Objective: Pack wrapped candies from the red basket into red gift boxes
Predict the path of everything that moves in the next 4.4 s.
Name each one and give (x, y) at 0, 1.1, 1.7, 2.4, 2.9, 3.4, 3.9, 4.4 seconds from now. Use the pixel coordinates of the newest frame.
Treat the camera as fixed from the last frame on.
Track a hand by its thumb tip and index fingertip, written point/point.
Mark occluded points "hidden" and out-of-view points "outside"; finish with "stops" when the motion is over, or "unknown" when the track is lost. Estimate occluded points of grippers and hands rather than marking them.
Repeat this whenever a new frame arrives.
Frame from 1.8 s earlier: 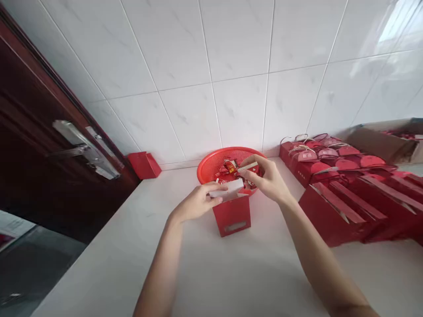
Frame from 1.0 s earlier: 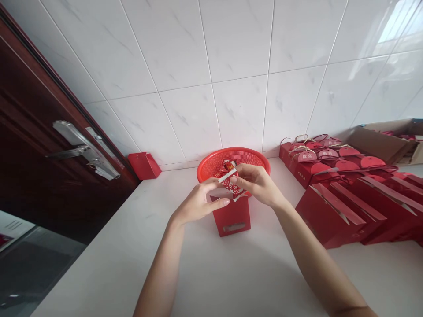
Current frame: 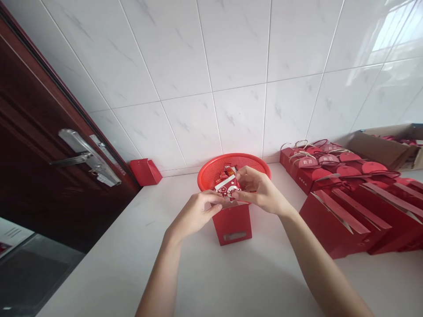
red gift box with window: (233, 223) (233, 222) (232, 222) (229, 218) (234, 217) (237, 216) (242, 214) (245, 216)
left hand: (223, 203)/(230, 202) (226, 212)/(230, 197) (228, 207)/(232, 199) (217, 188)/(216, 177) (220, 187)/(220, 186) (224, 201)/(227, 195) (230, 200)/(233, 197) (238, 201)/(240, 203)

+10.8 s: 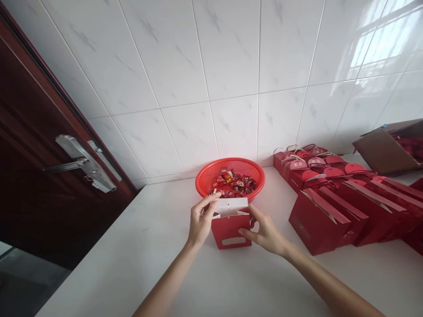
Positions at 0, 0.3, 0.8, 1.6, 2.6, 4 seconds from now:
left hand: (219, 200)/(221, 196) (212, 197)/(219, 194) (230, 204)/(232, 200) (235, 180)/(240, 178) (240, 172)/(240, 172) (227, 174)/(231, 174)
right hand: (240, 228)/(238, 216) (237, 235)/(236, 215) (254, 211)/(247, 209) (249, 215)/(245, 212) (251, 211)/(247, 213) (241, 167)/(244, 169)

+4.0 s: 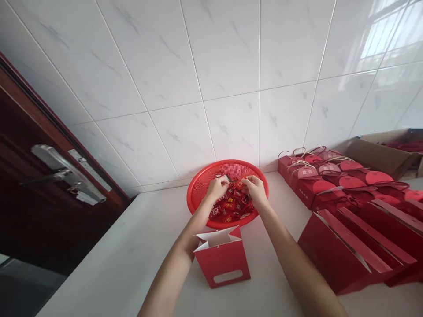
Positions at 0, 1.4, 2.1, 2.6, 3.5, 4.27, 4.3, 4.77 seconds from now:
red plastic basket: (227, 194) (225, 186) (230, 185) (233, 194) stops
handful of red wrapped candies: (243, 183) (242, 191) (243, 187) (251, 184) (241, 188) (240, 190) (240, 190) (235, 191)
left hand: (225, 184)/(230, 185) (225, 184)/(220, 171) (229, 196)/(231, 187) (210, 186)/(217, 181) (227, 201)/(223, 205) (226, 192)/(226, 186) (225, 192)/(225, 186) (223, 197)/(230, 191)
right hand: (241, 178)/(245, 181) (239, 188)/(242, 191) (243, 179)/(245, 183) (249, 173)/(252, 178) (239, 181)/(244, 184) (239, 183)/(244, 186) (239, 184)/(244, 187) (233, 188)/(238, 190)

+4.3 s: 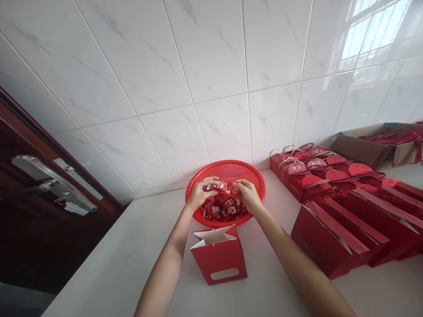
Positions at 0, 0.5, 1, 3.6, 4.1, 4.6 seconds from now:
handful of red wrapped candies: (233, 189) (229, 190) (223, 192) (236, 198) (232, 200) (229, 200)
left hand: (219, 192)/(219, 187) (217, 197)/(224, 191) (210, 196)/(211, 189) unknown
right hand: (231, 183)/(237, 186) (226, 188)/(232, 189) (228, 189)/(232, 191) (238, 195)/(235, 196) (237, 194)/(235, 195) (233, 194)/(231, 195)

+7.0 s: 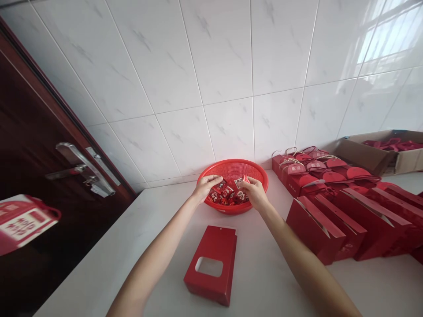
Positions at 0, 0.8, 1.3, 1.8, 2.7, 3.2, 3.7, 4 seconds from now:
handful of red wrapped candies: (241, 183) (245, 181) (248, 180) (251, 182) stops
left hand: (224, 178)/(223, 180) (233, 170)/(236, 177) (236, 194)/(236, 187) (224, 178)/(223, 176) (234, 194)/(237, 193) (234, 187)/(236, 183) (233, 182)/(235, 177) (232, 182)/(234, 179)
right hand: (238, 183)/(242, 184) (239, 178)/(243, 180) (247, 174)/(251, 176) stops

